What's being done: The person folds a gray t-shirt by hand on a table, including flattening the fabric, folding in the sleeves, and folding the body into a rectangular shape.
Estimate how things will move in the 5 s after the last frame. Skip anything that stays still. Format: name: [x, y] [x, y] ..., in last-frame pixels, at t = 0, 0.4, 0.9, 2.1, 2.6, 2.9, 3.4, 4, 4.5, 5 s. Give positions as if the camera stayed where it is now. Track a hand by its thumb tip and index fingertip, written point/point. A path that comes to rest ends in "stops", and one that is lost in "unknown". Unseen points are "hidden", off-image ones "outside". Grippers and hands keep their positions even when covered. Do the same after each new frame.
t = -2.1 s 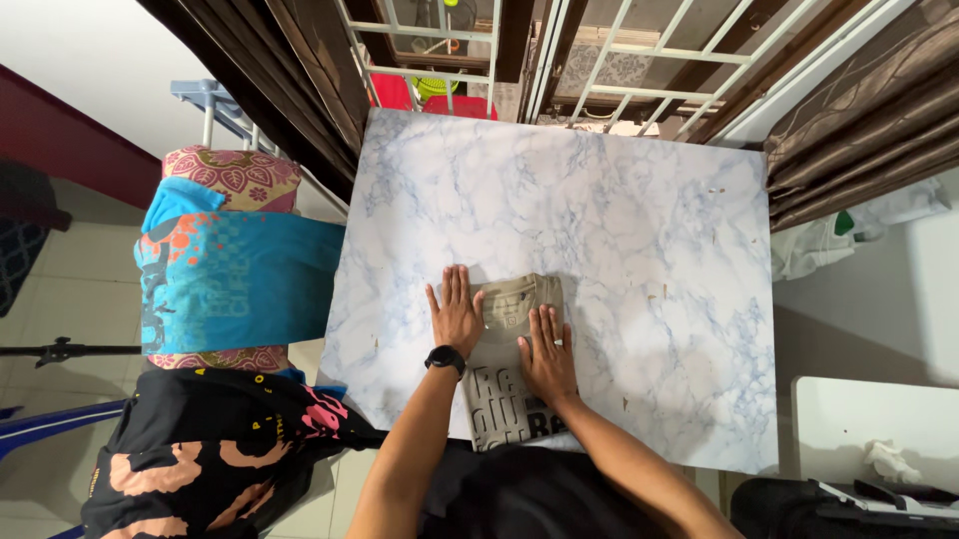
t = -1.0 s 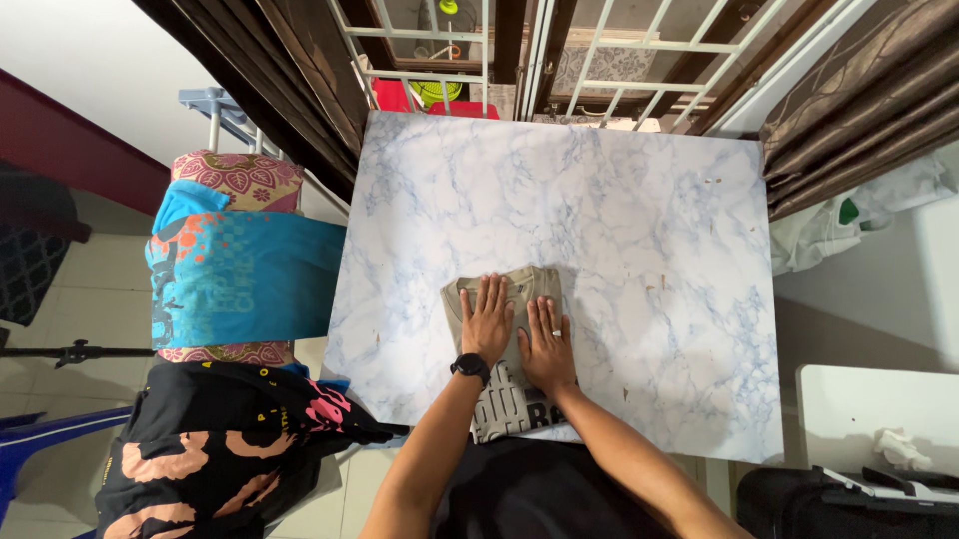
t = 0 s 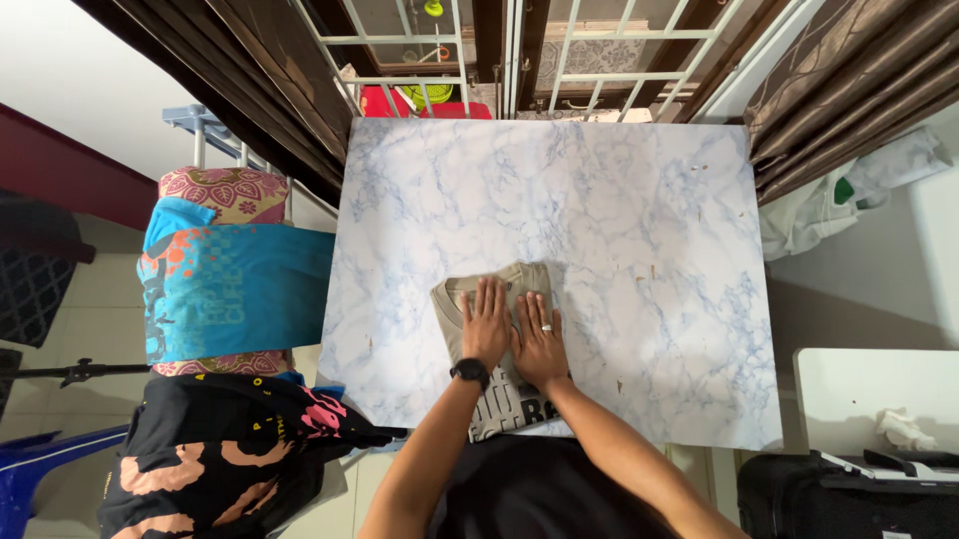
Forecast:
folded gray t-shirt: [501, 347] [504, 349] [502, 350] [503, 353] [505, 351] [506, 350] [531, 322] stops
left hand: [506, 312]/[499, 282] [503, 343]/[497, 313] [498, 329]/[490, 303] [475, 303]/[455, 277] [496, 333]/[481, 303] [497, 333]/[480, 304] [504, 346]/[486, 328] [517, 328]/[509, 300] stops
right hand: [513, 329]/[524, 298] [512, 330]/[522, 298] [511, 331]/[520, 297] [511, 333]/[520, 300] [502, 374]/[507, 336] [514, 370]/[507, 337] [535, 313]/[531, 287] [561, 335]/[562, 306] [518, 310]/[518, 284] [554, 313]/[562, 285]

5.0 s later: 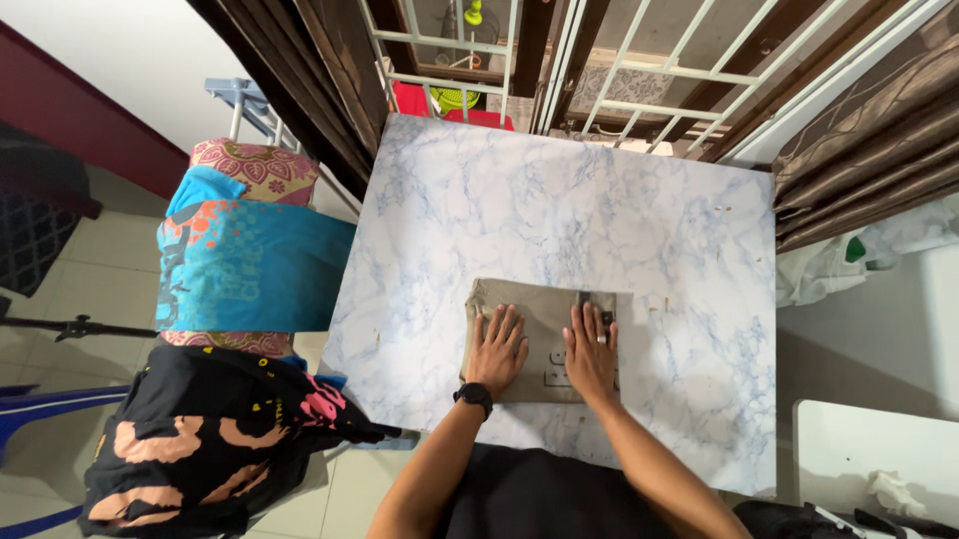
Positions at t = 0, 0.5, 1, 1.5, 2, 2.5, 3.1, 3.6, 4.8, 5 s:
folded gray t-shirt: [541, 343] [542, 353] [545, 351] [546, 345] [543, 343] [524, 351] [510, 321] stops
left hand: [525, 342]/[520, 314] [531, 308]/[517, 280] [502, 298]/[487, 273] [537, 343]/[532, 314] [534, 343]/[530, 314] [520, 344]/[530, 317] [521, 354]/[490, 320] [525, 362]/[492, 322] [481, 286]/[465, 258] [479, 275]/[466, 249]
right hand: [566, 332]/[577, 306] [570, 337]/[578, 315] [568, 335]/[576, 313] [544, 351]/[549, 323] [576, 344]/[593, 317] [568, 394]/[577, 367] [543, 360]/[567, 338] [556, 356]/[589, 323] [513, 352]/[517, 324] [514, 350]/[517, 323]

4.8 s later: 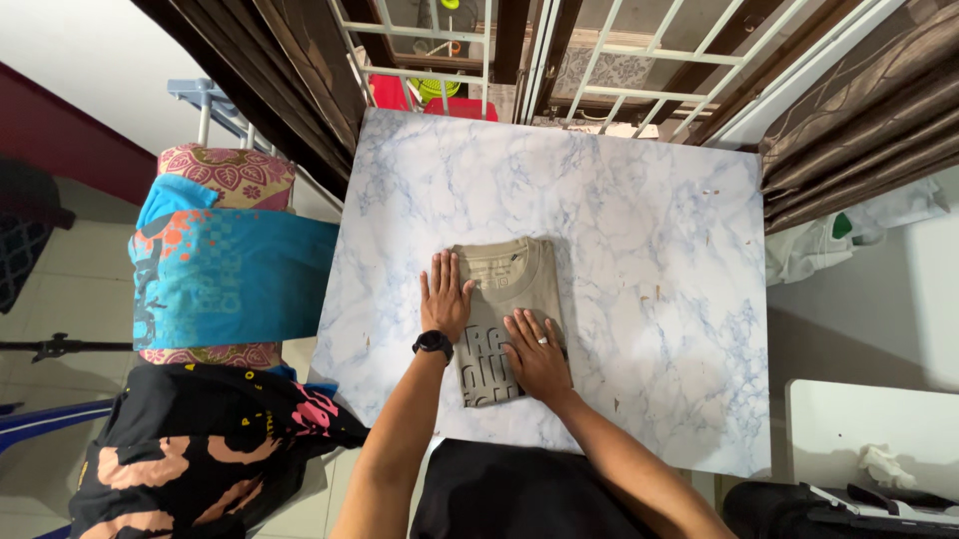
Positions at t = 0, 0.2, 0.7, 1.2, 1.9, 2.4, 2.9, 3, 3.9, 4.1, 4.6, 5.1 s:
folded gray t-shirt: [505, 320] [504, 318] [504, 321] [506, 335] [507, 338] [501, 338] [502, 334] [502, 336] [545, 327] [552, 327] [536, 360] [531, 362]
left hand: [470, 282]/[452, 254] [468, 270]/[453, 244] [476, 293]/[457, 266] [495, 355]/[484, 324] [491, 354]/[482, 324] [481, 354]/[477, 327] [478, 318]/[471, 288] [474, 307]/[465, 277] [467, 315]/[462, 302] [479, 366]/[462, 337] [513, 332]/[507, 306] [511, 333]/[501, 304]
right hand: [507, 347]/[509, 318] [507, 346]/[509, 317] [507, 346]/[510, 316] [509, 391]/[504, 354] [523, 286]/[526, 255] [495, 375]/[493, 346] [505, 375]/[502, 344] [507, 378]/[504, 348] [584, 338]/[563, 328] [560, 321]/[557, 319] [524, 359]/[527, 334] [560, 332]/[560, 304]

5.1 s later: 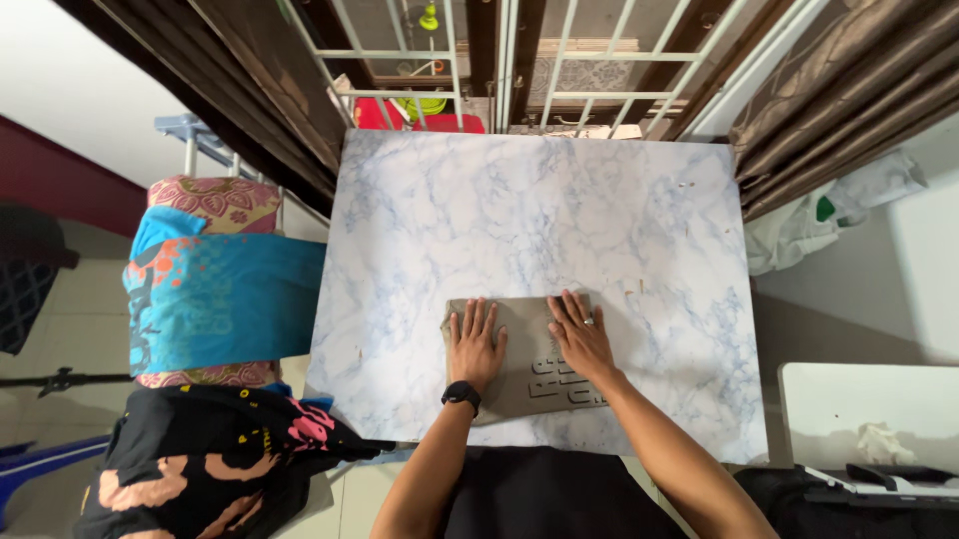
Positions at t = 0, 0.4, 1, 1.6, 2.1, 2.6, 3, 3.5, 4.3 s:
right hand: [551, 327]/[550, 300] [512, 326]/[531, 297] [558, 312]/[570, 287] [542, 323]/[543, 294] [511, 334]/[517, 305] [556, 307]/[566, 284] [513, 346]/[513, 317] [544, 312]/[559, 290] [555, 365]/[570, 335]

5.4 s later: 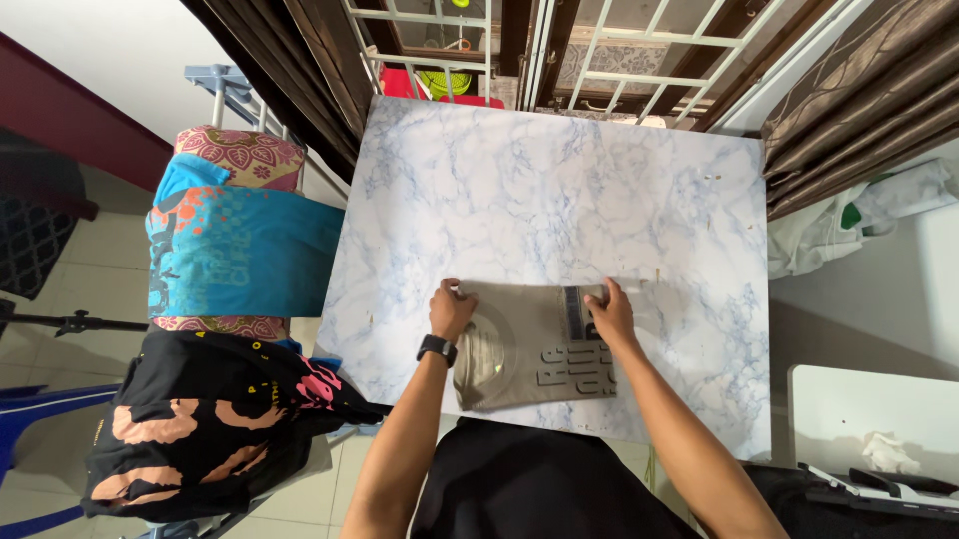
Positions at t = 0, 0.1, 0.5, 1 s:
folded gray t-shirt: [533, 343] [533, 352] [534, 367] [548, 226]
left hand: [472, 296]/[454, 283] [475, 304]/[463, 299] [476, 327]/[466, 320] [471, 286]/[482, 266]
right hand: [586, 296]/[605, 278] [585, 305]/[598, 290] [592, 319]/[595, 314] [648, 289]/[643, 279]

